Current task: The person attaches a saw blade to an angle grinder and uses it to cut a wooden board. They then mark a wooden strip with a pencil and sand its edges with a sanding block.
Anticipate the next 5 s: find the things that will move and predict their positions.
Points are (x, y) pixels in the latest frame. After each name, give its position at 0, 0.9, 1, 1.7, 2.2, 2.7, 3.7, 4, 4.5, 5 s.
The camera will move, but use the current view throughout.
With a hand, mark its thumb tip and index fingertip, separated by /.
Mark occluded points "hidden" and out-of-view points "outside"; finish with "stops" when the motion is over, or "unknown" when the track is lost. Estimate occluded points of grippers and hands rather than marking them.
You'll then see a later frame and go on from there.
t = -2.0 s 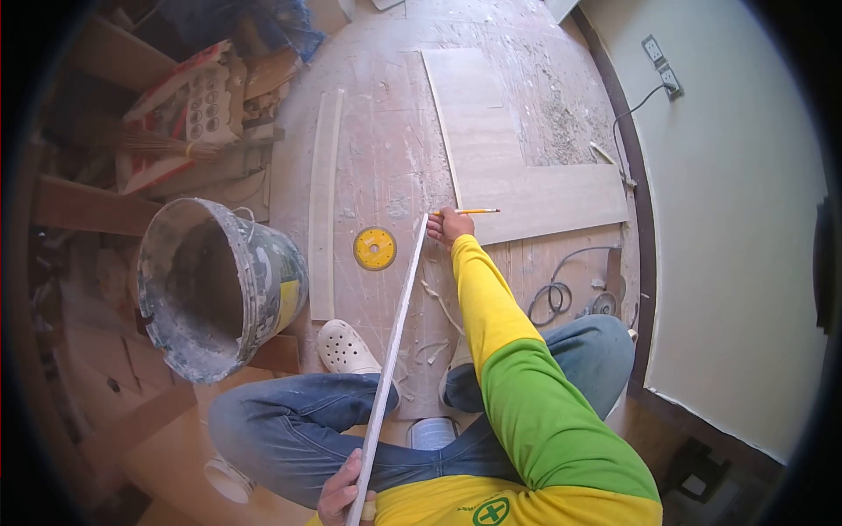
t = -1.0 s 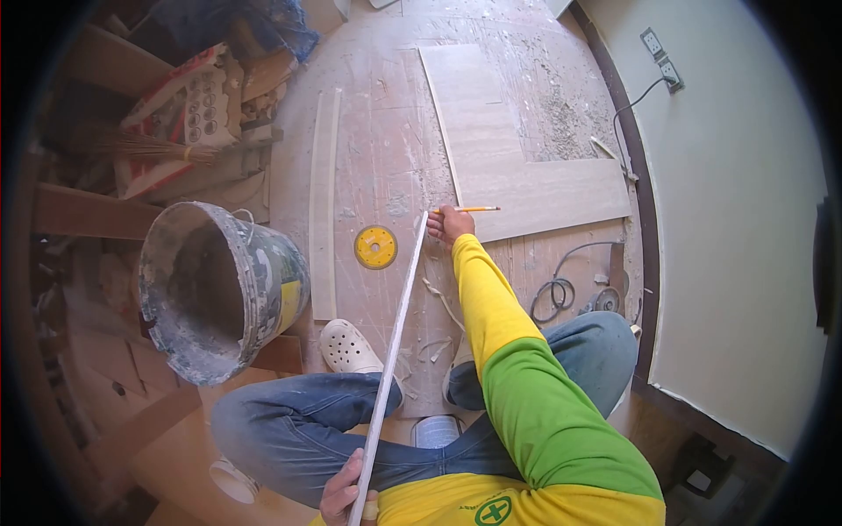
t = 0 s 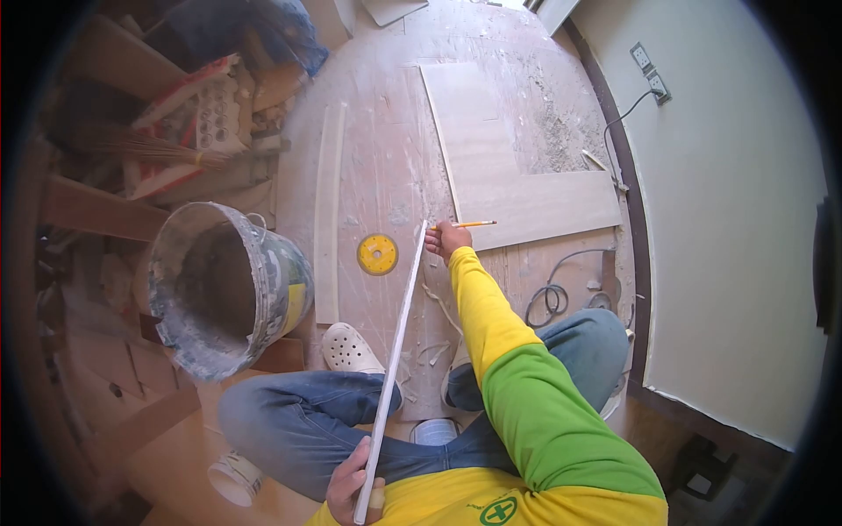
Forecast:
long narrow pale wood-look strip: (396, 355) (387, 407) (387, 414) (388, 431) (387, 434) (388, 441) (390, 454) (374, 458) (371, 459) (373, 392)
yellow pencil: (463, 225) (461, 255) (462, 259) (461, 312) (465, 384) (469, 457) outside outside (474, 394) (725, 249)
left hand: (385, 477)/(366, 468) (392, 486)/(370, 478) (394, 487)/(371, 480) (409, 486)/(379, 475) (414, 489)/(381, 480) (415, 491)/(385, 485) (419, 497)/(389, 490) (410, 496)/(385, 487) (385, 488)/(365, 465) (335, 407)/(346, 388)
right hand: (439, 219)/(432, 224) (431, 256)/(425, 258) (430, 261)/(425, 264) (426, 315)/(420, 320) (422, 386)/(417, 388) (420, 459)/(416, 459) outside/(420, 524) outside (320, 396)/(336, 371) (699, 216)/(685, 202)

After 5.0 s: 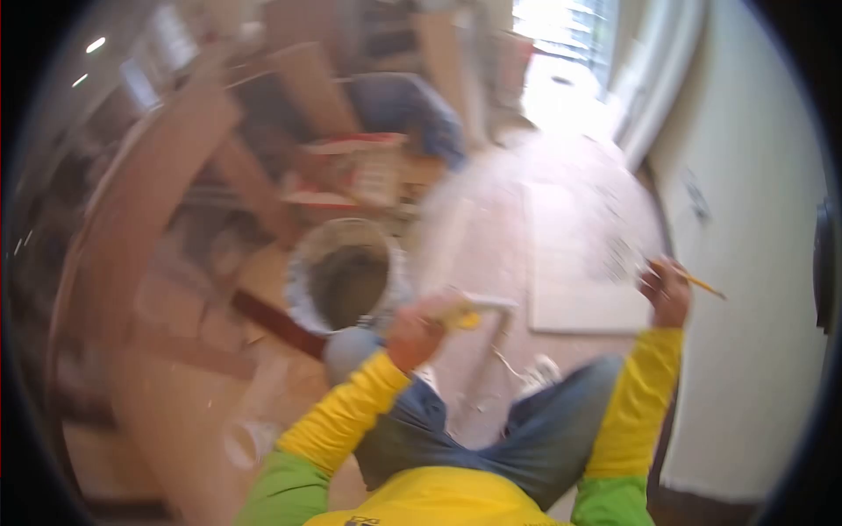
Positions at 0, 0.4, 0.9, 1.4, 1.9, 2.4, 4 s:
long narrow pale wood-look strip: (474, 305) (487, 261) (471, 254) (457, 254) (389, 249) (406, 214) (406, 232)
yellow pencil: (692, 279) (630, 452) hidden hidden hidden hidden hidden
yellow round grinder disc: (467, 320) (467, 320) (467, 320) (467, 320) (467, 320) (464, 311) (653, 440)
left hand: (450, 310)/(461, 299) (453, 228)/(454, 211) (445, 229)/(446, 214) (430, 214)/(434, 207) (362, 198)/(371, 195) (402, 204)/(402, 197) (396, 205)/(397, 213)
right hand: (666, 257)/(661, 255) (613, 442)/(608, 448) (635, 435)/(637, 439) (575, 242)/(577, 237) (508, 325)/(514, 321) (460, 314)/(477, 299) (653, 428)/(652, 425)

